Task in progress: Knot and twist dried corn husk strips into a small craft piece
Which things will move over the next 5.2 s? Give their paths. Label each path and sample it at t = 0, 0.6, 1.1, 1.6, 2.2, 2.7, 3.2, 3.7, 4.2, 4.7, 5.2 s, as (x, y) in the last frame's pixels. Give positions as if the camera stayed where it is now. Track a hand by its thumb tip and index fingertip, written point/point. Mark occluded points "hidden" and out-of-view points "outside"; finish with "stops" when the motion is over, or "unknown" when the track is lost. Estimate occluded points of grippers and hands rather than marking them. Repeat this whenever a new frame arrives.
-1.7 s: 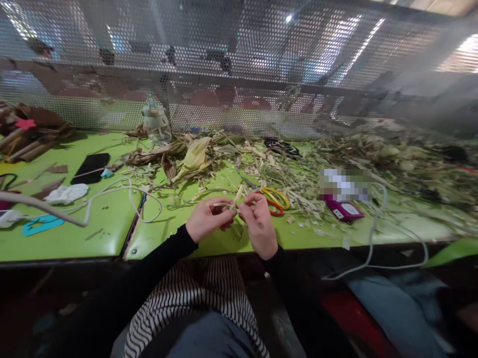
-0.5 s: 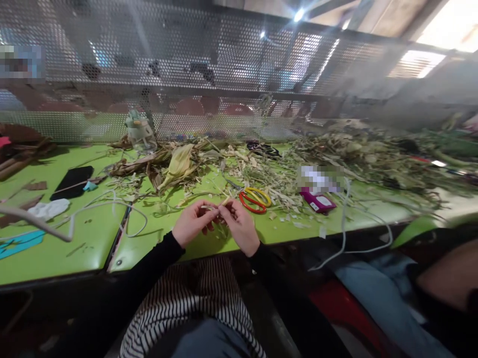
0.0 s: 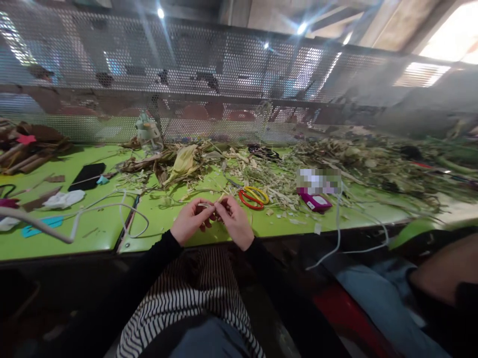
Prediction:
pale corn husk strip piece: (214, 206) (215, 218) (217, 239) (232, 259) (269, 262) (279, 270) (273, 259) (257, 266) (243, 271) (252, 274) (259, 271)
left hand: (218, 205)/(213, 207) (220, 223)/(212, 220) (217, 246)/(211, 231) (238, 271)/(228, 259) (286, 286)/(262, 256) (300, 284)/(275, 264) (292, 272)/(271, 255) (265, 276)/(256, 261) (252, 283)/(246, 267) (265, 289)/(257, 274) (270, 286)/(260, 272)
right hand: (215, 203)/(217, 208) (216, 217)/(217, 219) (219, 231)/(217, 228) (238, 254)/(233, 246) (270, 254)/(262, 248) (283, 261)/(275, 255) (278, 258)/(268, 247) (263, 264)/(253, 256) (251, 270)/(237, 265) (257, 269)/(243, 260) (267, 274)/(250, 264)

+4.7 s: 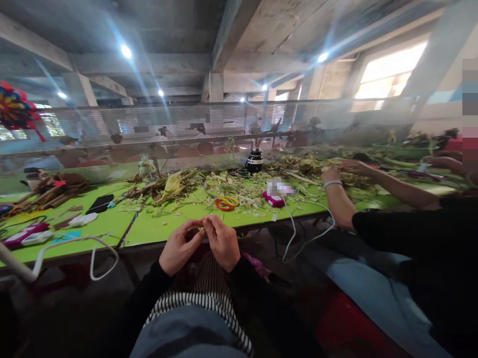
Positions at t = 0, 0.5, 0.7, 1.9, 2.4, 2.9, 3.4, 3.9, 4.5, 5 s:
pale corn husk strip piece: (203, 227) (209, 227) (208, 226) (196, 234) (195, 224) (196, 216) (187, 224) (186, 230) (187, 232) (184, 235)
left hand: (207, 230)/(208, 229) (213, 231)/(213, 232) (207, 228)/(208, 225) (198, 234)/(199, 235) (195, 220)/(200, 225) (197, 217)/(198, 220) (186, 222)/(189, 222) (185, 226)/(187, 226) (186, 234)/(188, 230) (184, 233)/(185, 231)
right hand: (205, 222)/(200, 222) (212, 226)/(205, 226) (212, 222)/(206, 223) (197, 225)/(192, 228) (199, 223)/(194, 223) (198, 216)/(198, 211) (190, 236)/(191, 228) (188, 240)/(186, 244) stops

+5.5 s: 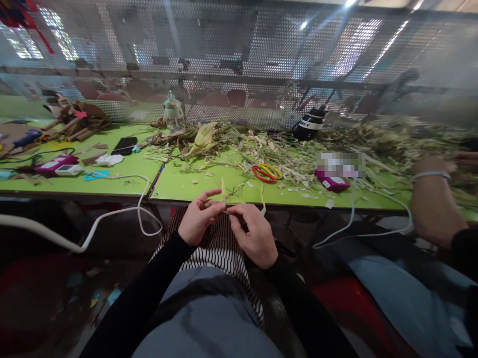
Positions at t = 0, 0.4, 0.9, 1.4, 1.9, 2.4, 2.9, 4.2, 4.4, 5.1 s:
pale corn husk strip piece: (225, 206) (227, 205) (229, 207) (224, 208) (223, 210) (225, 209) (224, 209) (226, 217) stops
left hand: (225, 204)/(221, 193) (226, 206)/(222, 189) (227, 212)/(231, 203) (227, 207)/(227, 202) (230, 212)/(227, 209) (230, 213)/(224, 210) (225, 209)/(220, 205) (227, 217)/(224, 217) stops
right hand: (232, 216)/(225, 212) (233, 212)/(230, 210) (246, 207)/(239, 205) (226, 218)/(227, 227) (230, 218)/(227, 218) (229, 213)/(229, 217) (229, 213)/(231, 211) (224, 223)/(229, 219) (224, 223)/(229, 220) (225, 219)/(227, 216)

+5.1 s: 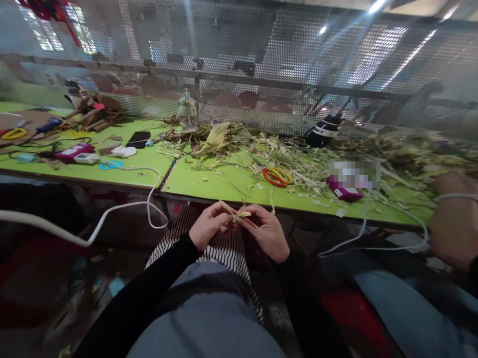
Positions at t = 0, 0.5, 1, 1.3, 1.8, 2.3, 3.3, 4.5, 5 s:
pale corn husk strip piece: (235, 216) (237, 209) (233, 206) (230, 209) (226, 204) (225, 208) (224, 208) (224, 214) (225, 214)
left hand: (236, 215)/(235, 214) (239, 211)/(232, 212) (233, 208)/(231, 205) (232, 216)/(232, 208) (230, 206)/(229, 202) (229, 209)/(229, 204) (228, 210)/(226, 208) (233, 212)/(230, 220) (231, 216)/(232, 221)
right hand: (237, 218)/(238, 215) (237, 218)/(239, 212) (239, 212)/(237, 210) (238, 213)/(238, 208) (234, 212)/(235, 211) (228, 220)/(226, 228) (235, 219)/(224, 214) (230, 220)/(226, 217) (230, 219)/(228, 215)

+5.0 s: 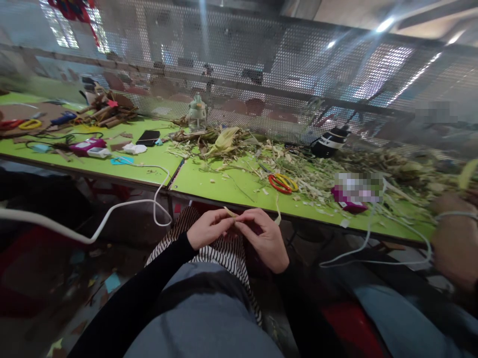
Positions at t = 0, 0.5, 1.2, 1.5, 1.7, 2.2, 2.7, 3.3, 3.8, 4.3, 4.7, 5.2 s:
pale corn husk strip piece: (233, 216) (240, 229) (235, 228) (232, 223) (234, 225) (235, 226) (236, 221) (235, 223) stops
left hand: (240, 218)/(239, 224) (244, 227)/(239, 229) (234, 230)/(238, 227) (232, 226)/(235, 224) (234, 225)/(235, 225) (233, 226)/(238, 222) (235, 223)/(231, 221) (234, 227)/(229, 225) (238, 225)/(230, 222) (235, 226)/(232, 226) stops
right hand: (238, 222)/(236, 217) (239, 219)/(238, 223) (239, 231)/(240, 233) (237, 228)/(237, 230) (237, 227)/(240, 231) (239, 225)/(240, 223) (237, 222)/(238, 219) (236, 225)/(235, 219) (239, 223)/(238, 218) (238, 226)/(238, 221) (237, 226)/(235, 223) (238, 227)/(234, 223)

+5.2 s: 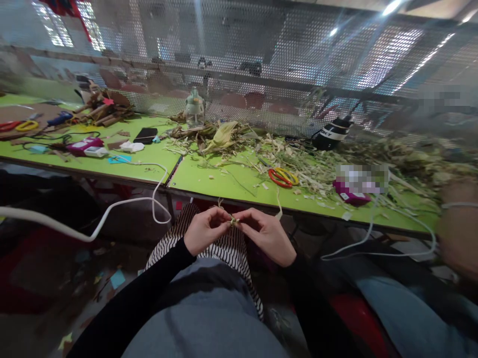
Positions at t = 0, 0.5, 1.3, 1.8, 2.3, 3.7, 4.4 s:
pale corn husk strip piece: (233, 222) (228, 213) (228, 217) (232, 220) (232, 225) (235, 234) (240, 170)
left hand: (233, 223)/(230, 221) (230, 214)/(224, 214) (235, 220)/(231, 214) (239, 226)/(233, 219) (237, 230)/(232, 224) (242, 226)/(235, 235) (242, 166)/(236, 172)
right hand: (237, 222)/(233, 219) (233, 219)/(236, 224) (234, 219)/(232, 213) (237, 214)/(236, 214) (239, 211)/(239, 216) (227, 209)/(227, 218) (240, 160)/(246, 171)

